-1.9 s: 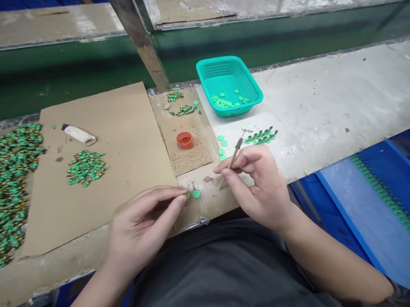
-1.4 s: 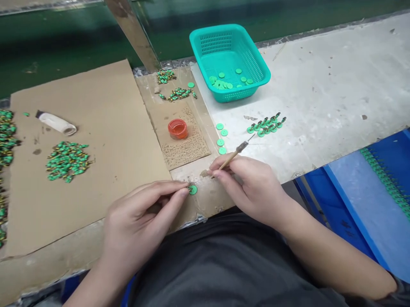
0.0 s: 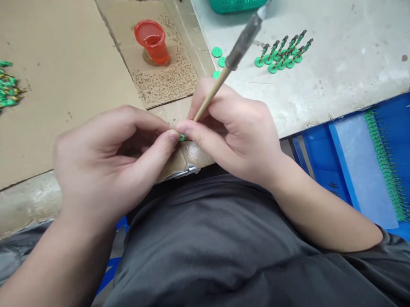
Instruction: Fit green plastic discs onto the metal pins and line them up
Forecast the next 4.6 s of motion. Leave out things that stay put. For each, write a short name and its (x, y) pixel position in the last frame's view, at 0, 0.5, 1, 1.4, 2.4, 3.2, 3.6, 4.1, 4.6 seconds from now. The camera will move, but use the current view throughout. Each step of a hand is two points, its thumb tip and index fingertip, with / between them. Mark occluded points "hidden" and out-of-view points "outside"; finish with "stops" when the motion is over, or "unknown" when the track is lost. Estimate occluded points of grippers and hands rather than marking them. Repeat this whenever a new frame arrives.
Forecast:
wooden stick tool with needle tip: (221, 79) (208, 76) (170, 82) (224, 71) (171, 104) (193, 115) (276, 54) (260, 94) (257, 127)
green plastic disc: (182, 136) (182, 140) (183, 136) (184, 134) hidden hidden (184, 134) (166, 146) (181, 130)
green and gold pin: hidden hidden hidden (178, 134) hidden hidden (178, 134) (151, 128) (169, 109)
left hand: (173, 131)/(171, 136) (173, 131)/(171, 139) (169, 132)/(172, 136) (174, 138)/(180, 129) (175, 135)/(177, 141) (174, 133)/(180, 140) (171, 136)/(181, 131) (137, 95)/(156, 129) unknown
right hand: (169, 122)/(181, 130) (157, 123)/(176, 130) (162, 117)/(161, 126) (186, 113)/(201, 132) (164, 120)/(164, 133) (162, 130)/(173, 143) (201, 89)/(214, 115) (211, 111)/(219, 133) (222, 137)/(228, 156)

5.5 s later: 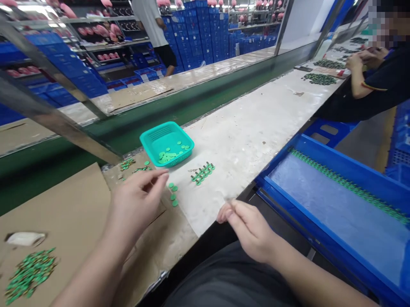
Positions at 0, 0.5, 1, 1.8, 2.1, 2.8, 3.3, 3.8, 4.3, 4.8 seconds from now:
wooden stick tool with needle tip: (229, 203) (226, 191) (197, 225) (165, 201) (137, 183) (131, 186) (129, 185) (161, 224) (160, 238) (157, 239)
green plastic disc: (171, 185) (163, 212) (152, 250) (141, 252) (142, 252) (148, 252) stops
left hand: (167, 177)/(171, 178) (175, 184)/(168, 189) (140, 254)/(150, 250) (134, 276)/(144, 260) (133, 280)/(147, 260) (137, 286)/(151, 264) (136, 285)/(151, 266) (141, 283)/(156, 258) (141, 280)/(155, 259) (143, 279)/(152, 260)
right hand: (223, 211)/(220, 223) (225, 202)/(213, 196) (189, 230)/(178, 232) (147, 209)/(152, 216) (120, 204)/(130, 211) (119, 203)/(130, 211) (114, 205)/(127, 212) (139, 248)/(147, 253) (134, 257)/(144, 263) (134, 256)/(142, 263)

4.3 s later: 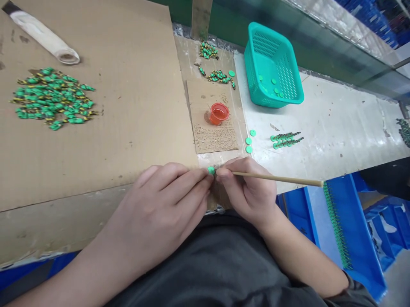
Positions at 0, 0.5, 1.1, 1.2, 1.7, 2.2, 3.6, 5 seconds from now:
wooden stick tool with needle tip: (269, 177) (265, 175) (277, 164) (299, 147) (252, 73) (266, 74) (258, 162) (248, 69)
right hand: (218, 172)/(219, 184) (218, 171)/(220, 183) (226, 166)/(228, 174) (236, 150)/(237, 157) (221, 85)/(235, 112) (227, 85)/(234, 111) (217, 166)/(221, 179) (220, 83)/(234, 109)

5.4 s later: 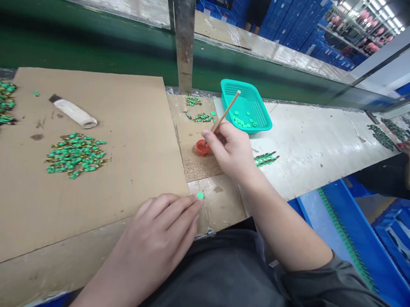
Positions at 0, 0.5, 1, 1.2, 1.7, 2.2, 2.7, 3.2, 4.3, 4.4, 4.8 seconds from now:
wooden stick tool with needle tip: (222, 119) (239, 179) (236, 179) (235, 179) (240, 177) (236, 176) (230, 120) (218, 119) (239, 172) stops
right hand: (202, 129)/(217, 145) (205, 190)/(212, 201) (203, 190)/(211, 203) (202, 190)/(211, 202) (207, 186)/(213, 197) (205, 186)/(212, 198) (205, 135)/(216, 150) (198, 130)/(212, 146) (209, 175)/(211, 184) stops

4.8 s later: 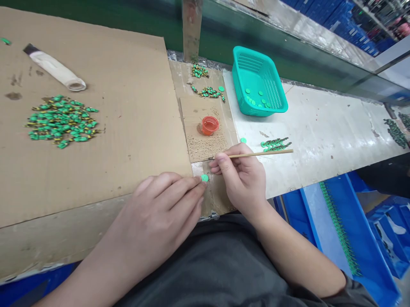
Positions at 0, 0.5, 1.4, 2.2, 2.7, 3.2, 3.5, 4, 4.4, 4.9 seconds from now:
wooden stick tool with needle tip: (250, 154) (249, 160) (248, 160) (231, 203) (237, 202) (248, 204) (238, 188) (262, 162) (258, 157) (256, 164)
green plastic disc: (205, 177) (205, 178) (205, 178) (207, 182) (209, 184) (209, 184) (209, 184) (209, 184) (210, 181) (213, 181)
green and gold pin: hidden hidden hidden hidden hidden outside (154, 187) (211, 179) (214, 177) (217, 179)
left hand: (196, 201)/(208, 191) (197, 201)/(207, 189) (197, 201)/(210, 189) (197, 202)/(207, 196) outside outside (147, 184)/(143, 180) (207, 178)/(208, 179) (209, 176)/(211, 177) (212, 182)/(218, 182)
right hand: (215, 155)/(216, 165) (214, 166)/(219, 181) (212, 166)/(218, 181) (213, 188)/(202, 191) (211, 196)/(213, 192) (224, 187)/(220, 185) (242, 174)/(226, 162) (251, 168)/(253, 163) (247, 168)/(244, 173) (249, 172)/(244, 176)

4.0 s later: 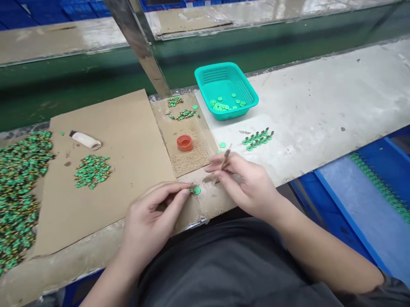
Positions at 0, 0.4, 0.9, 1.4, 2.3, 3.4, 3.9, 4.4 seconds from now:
wooden stick tool with needle tip: (223, 165) (226, 160) (224, 167) (228, 158) (224, 162) (226, 160) (213, 166) (221, 165)
left hand: (186, 189)/(191, 189) (189, 188)/(193, 187) (194, 192)/(199, 191) (197, 194)/(202, 189) (196, 190)/(198, 189) (196, 192)/(198, 191) stops
right hand: (214, 173)/(213, 168) (215, 173)/(216, 177) (216, 176)/(215, 181) (218, 178)/(211, 181) (205, 183)/(212, 184) (200, 182)/(206, 185) (196, 192)/(197, 194) (203, 184)/(202, 182)

